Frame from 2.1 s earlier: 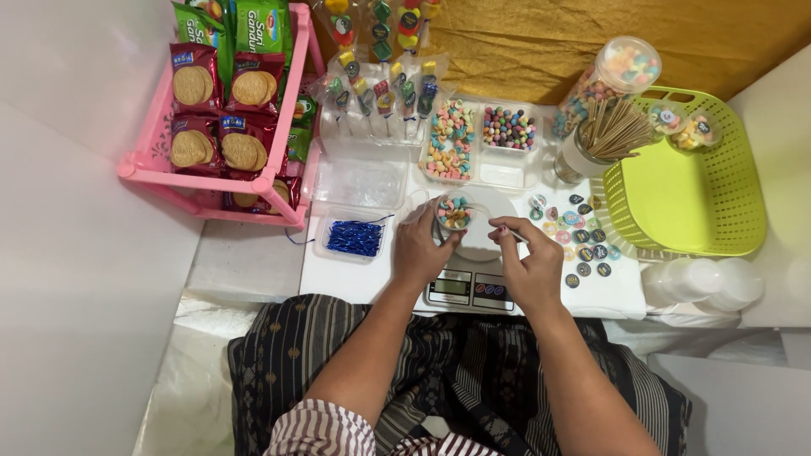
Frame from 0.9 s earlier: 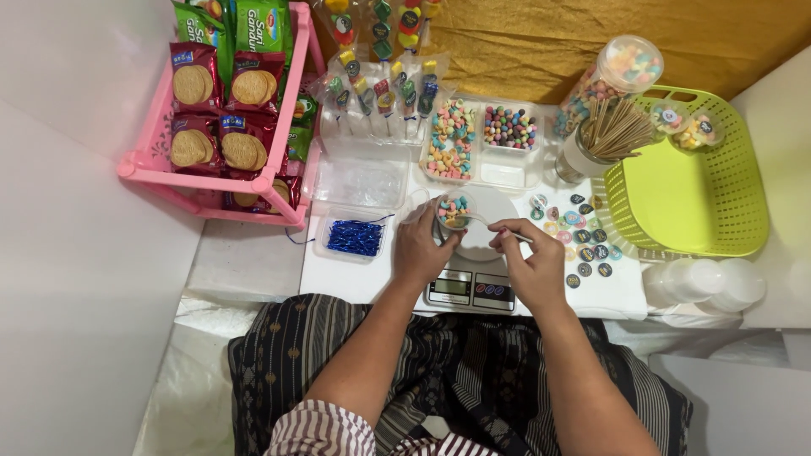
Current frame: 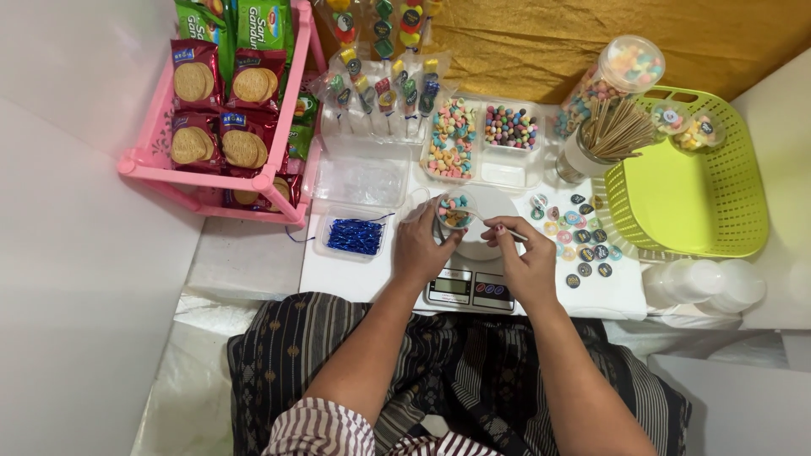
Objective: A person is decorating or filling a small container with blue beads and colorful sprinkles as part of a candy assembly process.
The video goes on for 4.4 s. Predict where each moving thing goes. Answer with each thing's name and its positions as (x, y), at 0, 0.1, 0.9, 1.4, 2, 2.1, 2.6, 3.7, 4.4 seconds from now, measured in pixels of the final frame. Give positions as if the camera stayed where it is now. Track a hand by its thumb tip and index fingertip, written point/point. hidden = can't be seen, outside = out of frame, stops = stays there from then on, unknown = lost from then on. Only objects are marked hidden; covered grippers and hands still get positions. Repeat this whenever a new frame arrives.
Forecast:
small metal spoon: (487, 223) (486, 223) (487, 226) (487, 226) (490, 221) (488, 223) (484, 224) (495, 130) (476, 147)
right hand: (500, 227)/(484, 225) (499, 226)/(483, 225) (500, 227)/(482, 228) (500, 231)/(485, 233) (502, 225)/(485, 222) (501, 226)/(484, 223) (496, 225)/(481, 223) (499, 141)/(487, 122) (483, 154)/(473, 136)

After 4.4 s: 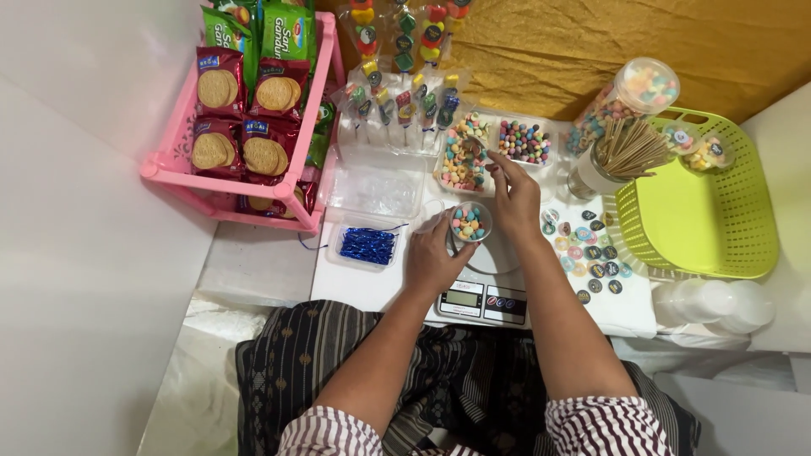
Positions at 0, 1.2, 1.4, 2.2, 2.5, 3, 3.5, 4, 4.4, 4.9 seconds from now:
small metal spoon: (490, 162) (492, 160) (496, 158) (512, 160) (515, 161) (514, 220) (504, 230) stops
right hand: (497, 169)/(488, 151) (507, 163)/(493, 157) (512, 163)/(497, 158) (533, 163)/(519, 152) (538, 165)/(523, 154) (538, 226)/(523, 216) (521, 232)/(508, 229) (514, 239)/(499, 235) (512, 242)/(497, 237) (518, 240)/(503, 234)

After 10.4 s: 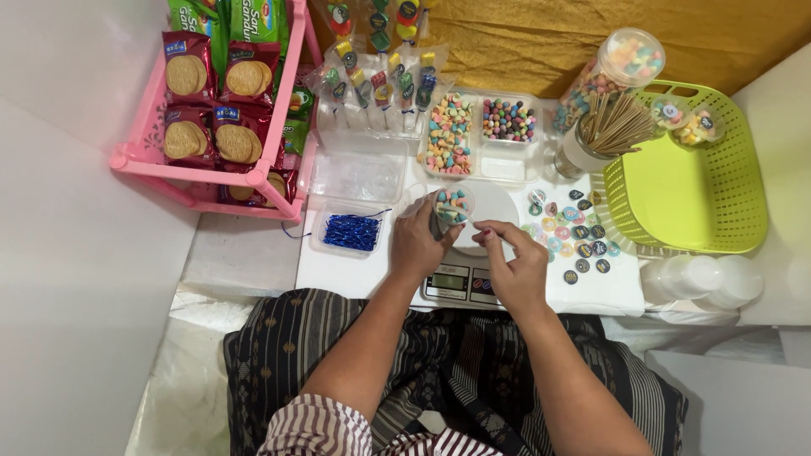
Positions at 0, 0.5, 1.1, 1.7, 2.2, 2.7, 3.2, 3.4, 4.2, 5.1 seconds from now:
small metal spoon: (476, 228) (478, 224) (474, 226) (474, 229) (471, 223) (480, 224) (488, 217) (493, 220) (486, 221) (479, 145)
right hand: (490, 228)/(474, 227) (490, 226)/(474, 222) (485, 229)/(471, 224) (487, 230)/(474, 231) (482, 225)/(467, 219) (496, 227)/(481, 228) (502, 221)/(486, 217) (507, 219)/(492, 218) (493, 224)/(483, 218) (478, 135)/(481, 144)

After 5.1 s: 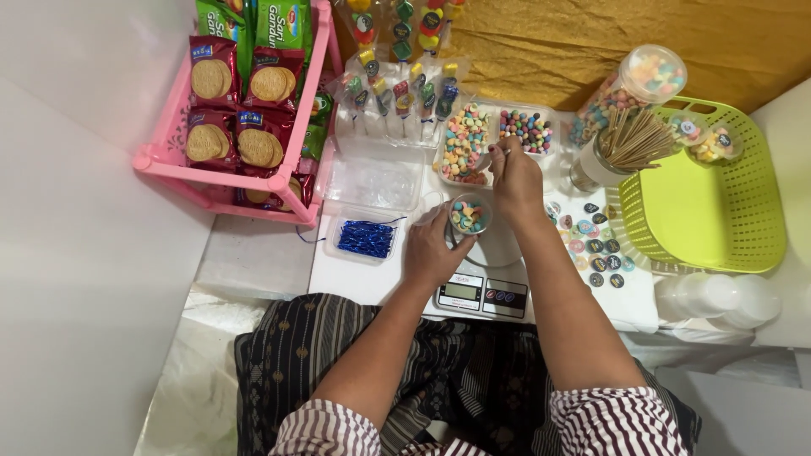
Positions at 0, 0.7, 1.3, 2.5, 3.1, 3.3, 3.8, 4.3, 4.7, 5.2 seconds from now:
small metal spoon: (495, 155) (493, 162) (512, 165) (503, 231) (505, 227) (508, 222) (501, 226) (496, 228) stops
right hand: (495, 145)/(496, 154) (514, 149)/(500, 151) (537, 165)/(524, 163) (517, 235)/(505, 233) (519, 235)/(505, 227) (524, 234)/(509, 226) (516, 234)/(501, 225) (512, 236)/(496, 227) (509, 238)/(496, 230) (505, 237)/(490, 226)

